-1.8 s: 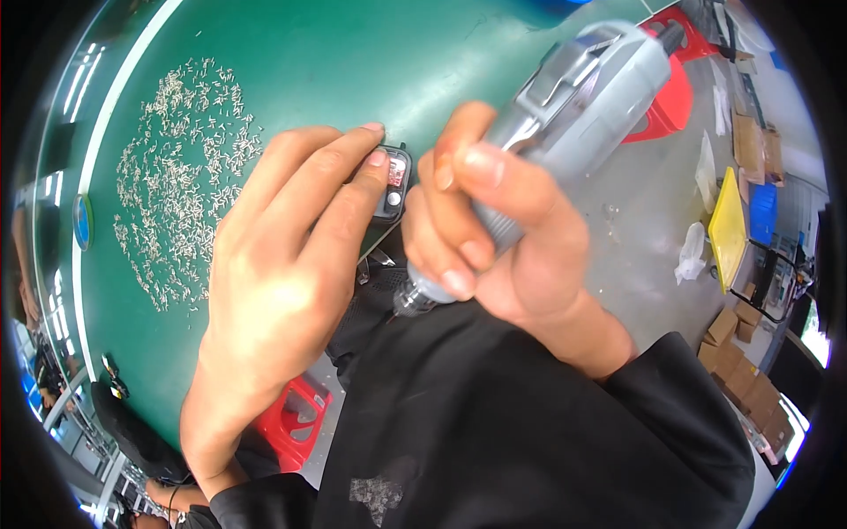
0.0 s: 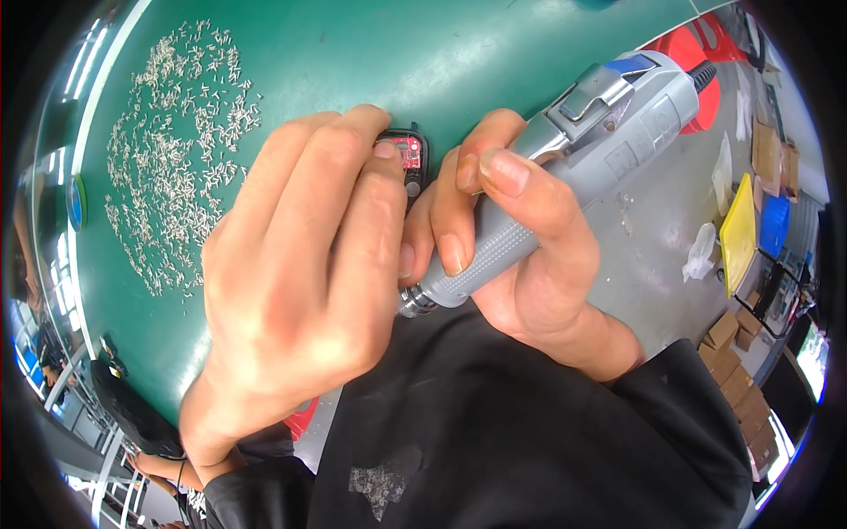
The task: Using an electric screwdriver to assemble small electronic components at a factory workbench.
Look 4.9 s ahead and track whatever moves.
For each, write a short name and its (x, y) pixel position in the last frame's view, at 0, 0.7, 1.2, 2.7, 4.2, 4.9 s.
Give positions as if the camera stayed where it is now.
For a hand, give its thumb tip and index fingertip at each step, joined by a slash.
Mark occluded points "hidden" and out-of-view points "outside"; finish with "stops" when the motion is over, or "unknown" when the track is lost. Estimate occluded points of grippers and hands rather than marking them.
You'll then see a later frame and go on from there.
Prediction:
grey electric screwdriver: (562, 179) (559, 182) (679, 126) (592, 41) outside outside
black component with red circuit board: (405, 161) (407, 159) (421, 166) (458, 150) (110, 350) (110, 350)
left hand: (383, 186)/(381, 150) (374, 199)/(388, 153) (356, 219)/(381, 150) (377, 219)/(382, 175) (106, 207)/(101, 194) (172, 316)/(178, 311)

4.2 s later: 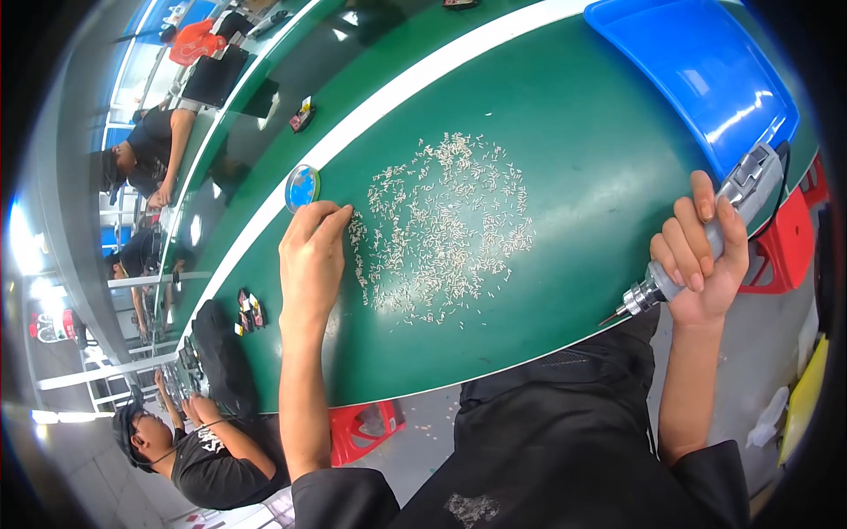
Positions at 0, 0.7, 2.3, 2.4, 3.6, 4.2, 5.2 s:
grey electric screwdriver: (708, 238) (690, 252) (683, 265) (686, 266) (700, 335) (741, 315) (751, 264)
black component with red circuit board: hidden hidden (268, 158) (268, 158) (636, 278) (639, 299) (640, 303)
small silver screw: hidden hidden hidden hidden (598, 409) (647, 372) hidden
left hand: (341, 220)/(343, 207) (426, 339)/(422, 337) (279, 181)/(268, 177) (275, 174)/(261, 171) (599, 288)/(633, 253) (607, 313)/(637, 283) (597, 314)/(636, 283)
right hand: (726, 195)/(711, 214) (729, 188)/(711, 206) (718, 224)/(704, 242) (716, 225)/(702, 242) (668, 337)/(659, 348) (745, 296)/(721, 305) (751, 210)/(734, 255)

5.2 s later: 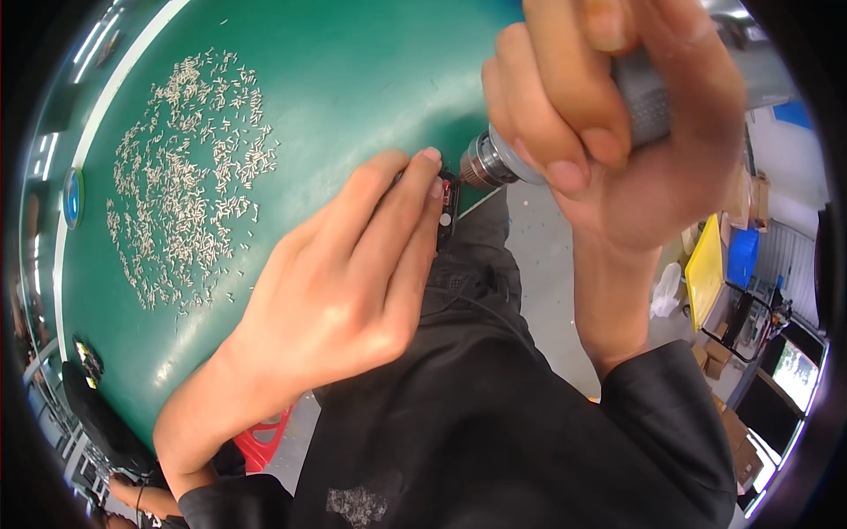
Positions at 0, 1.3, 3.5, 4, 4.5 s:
grey electric screwdriver: (629, 106) (564, 107) hidden hidden hidden
black component with red circuit board: (445, 209) (93, 356) stops
left hand: (385, 239)/(423, 183) (103, 215)/(100, 205) (298, 363)/(317, 331) (320, 346)/(324, 324) (226, 358)/(228, 270)
right hand: (609, 18)/(588, 95) (589, 40)/(572, 63) unknown

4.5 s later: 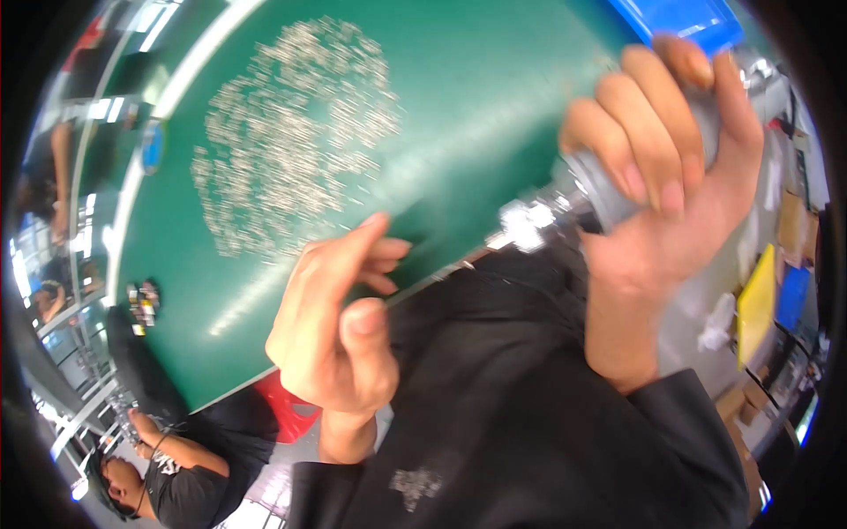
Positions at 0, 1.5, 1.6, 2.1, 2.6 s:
grey electric screwdriver: hidden (672, 217) (668, 213) (663, 208) (726, 148)
black component with red circuit board: hidden (566, 171) (570, 174) (565, 189) (559, 200)
small silver screw: hidden (560, 323) (558, 324) (581, 247) (593, 185)
left hand: (360, 290)/(360, 219) (520, 197)/(562, 141) (525, 197)/(566, 143) (525, 205)/(550, 167) (500, 219)/(546, 174)

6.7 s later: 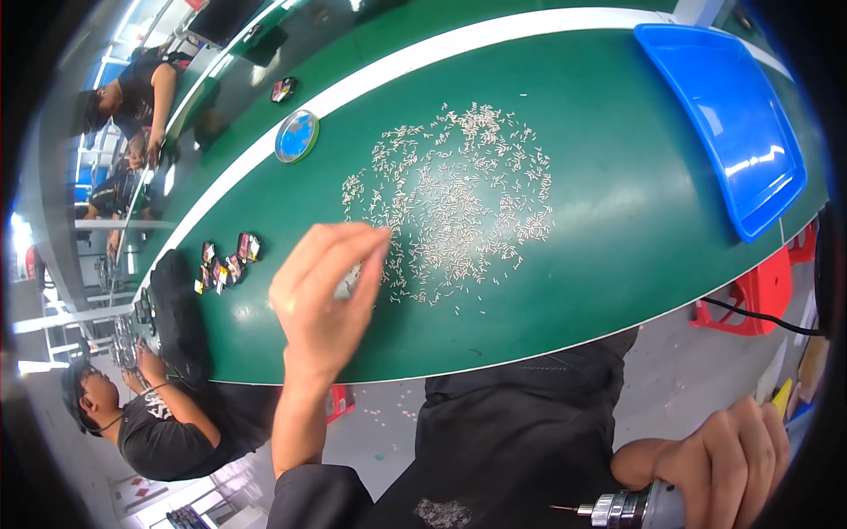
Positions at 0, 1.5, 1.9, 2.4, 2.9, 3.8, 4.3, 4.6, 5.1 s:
grey electric screwdriver: hidden (693, 336) (705, 304) (705, 288) (721, 275) (711, 338) (700, 330) (773, 311) (770, 280)
black component with red circuit board: hidden hidden hidden (243, 125) (308, 91) (648, 288) (647, 292) (639, 304) (642, 307)
small silver screw: hidden (556, 355) (567, 338) (578, 334) (577, 358) (612, 403) (643, 362) (661, 334) (683, 293)
left hand: (377, 240)/(383, 225) (557, 361)/(547, 346) (426, 286)/(406, 271) (251, 126)/(229, 117) (326, 110)/(326, 72) (620, 289)/(647, 265) (608, 307)/(640, 276) (598, 313)/(637, 284) (593, 313)/(638, 282)

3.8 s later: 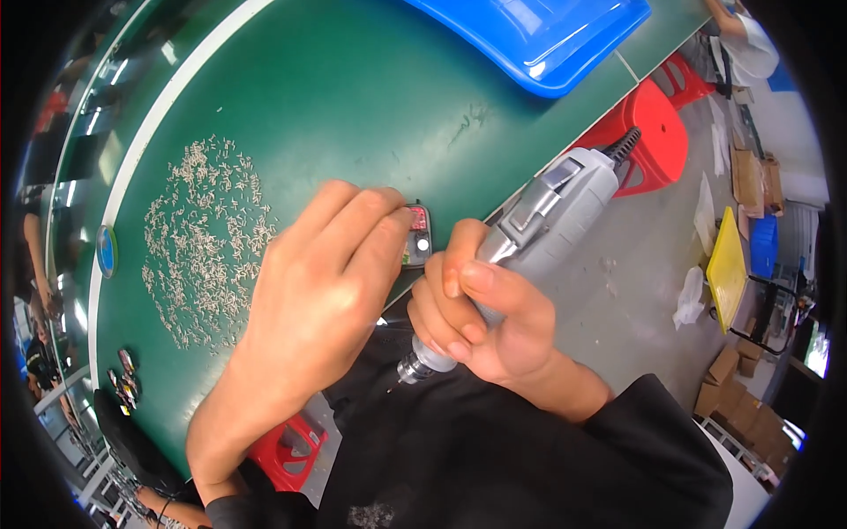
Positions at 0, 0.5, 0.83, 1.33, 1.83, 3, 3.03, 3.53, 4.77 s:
grey electric screwdriver: (519, 258) (505, 253) (600, 186) (559, 147) (540, 152) (554, 164) (549, 161) (517, 147) (526, 150)
black component with red circuit board: (416, 235) (420, 239) (420, 255) (426, 255) (425, 256) (308, 301) (272, 315) hidden hidden
small silver screw: (389, 391) (398, 339) (405, 300) (416, 237) (409, 241) hidden hidden hidden hidden
left hand: (384, 253)/(395, 214) (384, 275)/(393, 230) (382, 284)/(397, 239) (378, 286)/(399, 236) (378, 285)/(397, 238) (310, 341)/(305, 303) (272, 350)/(259, 313) (145, 302)/(137, 290) (146, 272)/(142, 262)
right hand: (468, 272)/(467, 292) (461, 256)/(454, 279) (715, 110)/(635, 120) (637, 14)/(546, 47) (592, 10)/(527, 63) (679, 88)/(632, 107) (662, 83)/(620, 107) (536, 67)/(532, 100) (550, 76)/(540, 106)

